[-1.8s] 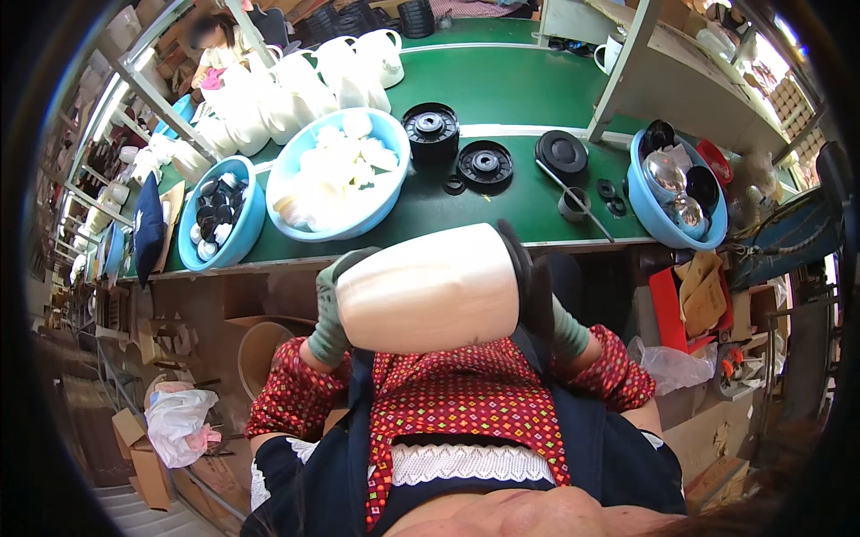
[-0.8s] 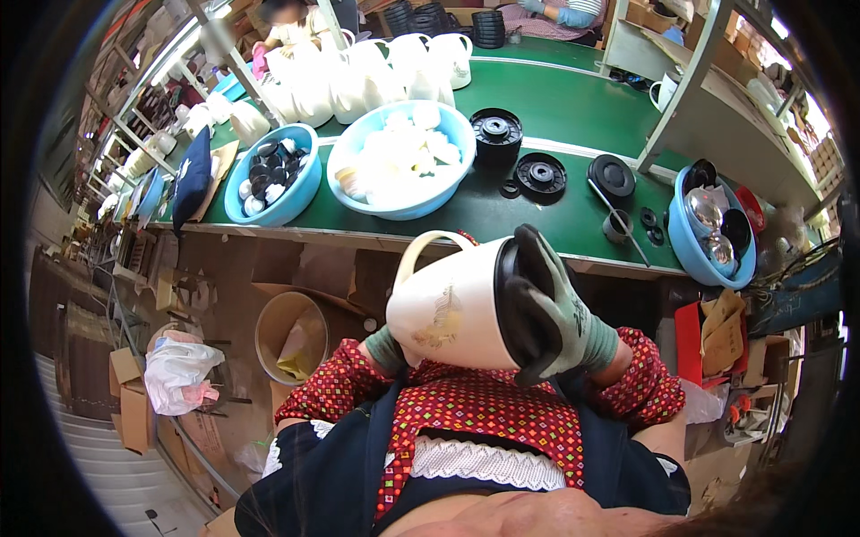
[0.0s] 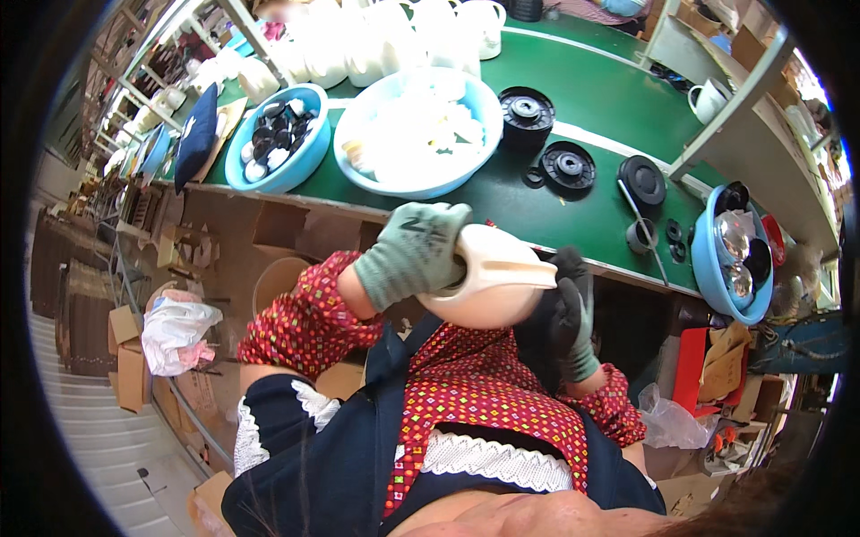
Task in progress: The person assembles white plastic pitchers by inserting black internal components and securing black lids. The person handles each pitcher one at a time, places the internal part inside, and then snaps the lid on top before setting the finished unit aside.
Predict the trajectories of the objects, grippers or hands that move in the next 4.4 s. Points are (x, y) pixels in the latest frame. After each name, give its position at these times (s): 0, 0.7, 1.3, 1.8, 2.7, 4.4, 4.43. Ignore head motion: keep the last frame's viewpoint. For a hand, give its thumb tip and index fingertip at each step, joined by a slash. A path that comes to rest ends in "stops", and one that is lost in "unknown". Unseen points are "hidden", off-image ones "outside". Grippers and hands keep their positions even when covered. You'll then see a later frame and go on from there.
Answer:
white plastic pitcher with black base: (486, 277) (488, 266) (493, 272) (487, 270) (511, 282) (555, 289) (555, 289)
metal socket wrench with rod handle: (641, 235) (641, 235) (641, 235) (641, 235) (641, 235) (560, 256) (567, 249)
left hand: (465, 253)/(460, 225) (469, 319)/(490, 268) (480, 322)/(496, 276) (474, 318)/(483, 221) (502, 274)/(527, 252) (539, 309)/(558, 210) (546, 307)/(574, 220)
right hand: (562, 281)/(560, 247) (510, 328)/(491, 269) (514, 326)/(492, 276) (510, 330)/(505, 246) (576, 261)/(574, 218) (558, 232)/(549, 231) (557, 230)/(547, 231)

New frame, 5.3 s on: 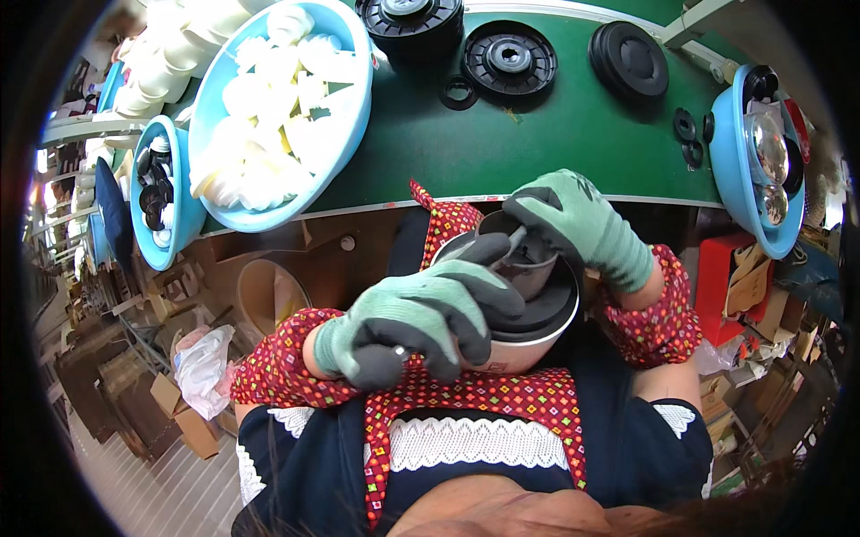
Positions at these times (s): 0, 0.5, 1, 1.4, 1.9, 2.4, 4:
white plastic pitcher with black base: (517, 338) (517, 338) (517, 338) (517, 338) (517, 338) (517, 338) (475, 224)
metal socket wrench with rod handle: (517, 255) (515, 248) (493, 236) (517, 243) (562, 232) (501, 230) (640, 167)
left hand: (412, 398)/(452, 380) (464, 313)/(485, 201) (444, 183)/(462, 161) (489, 263)/(496, 227) (542, 283)/(589, 236) (568, 395)/(617, 322) (434, 261)/(408, 177)
right hand: (518, 225)/(507, 208) (516, 218)/(503, 203) (524, 291)/(528, 207) (571, 216)/(536, 183) (437, 229)/(406, 229) (484, 225)/(470, 215) (520, 177)/(510, 149)

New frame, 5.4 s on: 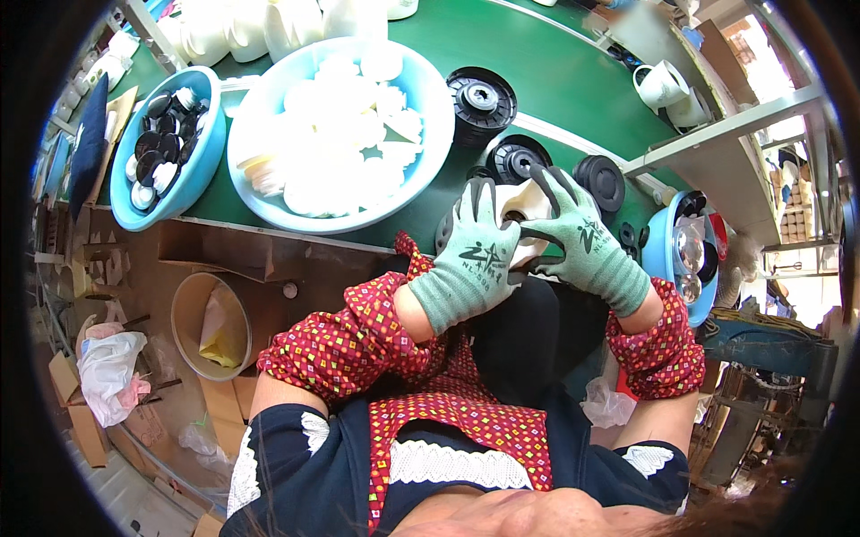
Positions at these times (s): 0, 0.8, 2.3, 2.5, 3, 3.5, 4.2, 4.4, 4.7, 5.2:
white plastic pitcher with black base: (513, 222) (468, 237) (523, 239) (523, 236) (520, 233) (519, 231) (517, 229) (511, 232) (506, 230) (504, 230)
white pitcher lid: hidden hidden (603, 256) (598, 256) (597, 256) (595, 255) (587, 234) (580, 238) (565, 233) (547, 198)
left hand: (519, 274)/(519, 220) (549, 273)/(554, 226) (551, 296)/(552, 227) (552, 295)/(557, 227) (551, 293)/(558, 226) (553, 292)/(561, 224) (557, 280)/(558, 219) (544, 280)/(542, 220) (536, 276)/(519, 238) (528, 273)/(511, 239)
right hand: (535, 260)/(520, 224) (387, 169)/(326, 119) (582, 281)/(598, 213) (595, 283)/(590, 225) (597, 283)/(580, 238) (590, 282)/(596, 216) (567, 244)/(587, 196) (555, 254)/(573, 202) (537, 244)/(552, 194) (527, 219)/(553, 173)

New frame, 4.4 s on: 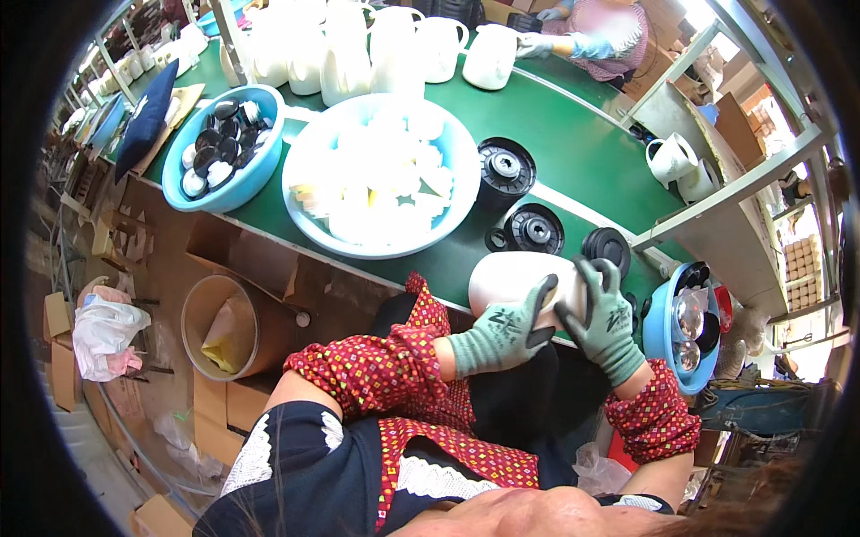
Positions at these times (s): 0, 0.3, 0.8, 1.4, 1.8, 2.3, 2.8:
white plastic pitcher with black base: (521, 285) (517, 282) (515, 282) (524, 68) (470, 91) (480, 95) (480, 95)
white pitcher lid: (580, 291) (567, 286) (554, 253) (540, 33) (477, 58) stops
left hand: (546, 333)/(549, 277) (539, 328)/(528, 293) (533, 325)/(521, 294) (523, 89)/(515, 76) (478, 87)/(471, 80) (488, 175)/(481, 137) (464, 291)/(468, 274)
right hand: (558, 308)/(578, 261) (543, 297)/(560, 254) (535, 272)/(562, 234) (566, 327)/(569, 310) (566, 327)/(564, 317) (597, 248)/(595, 237) (638, 168)/(652, 173)

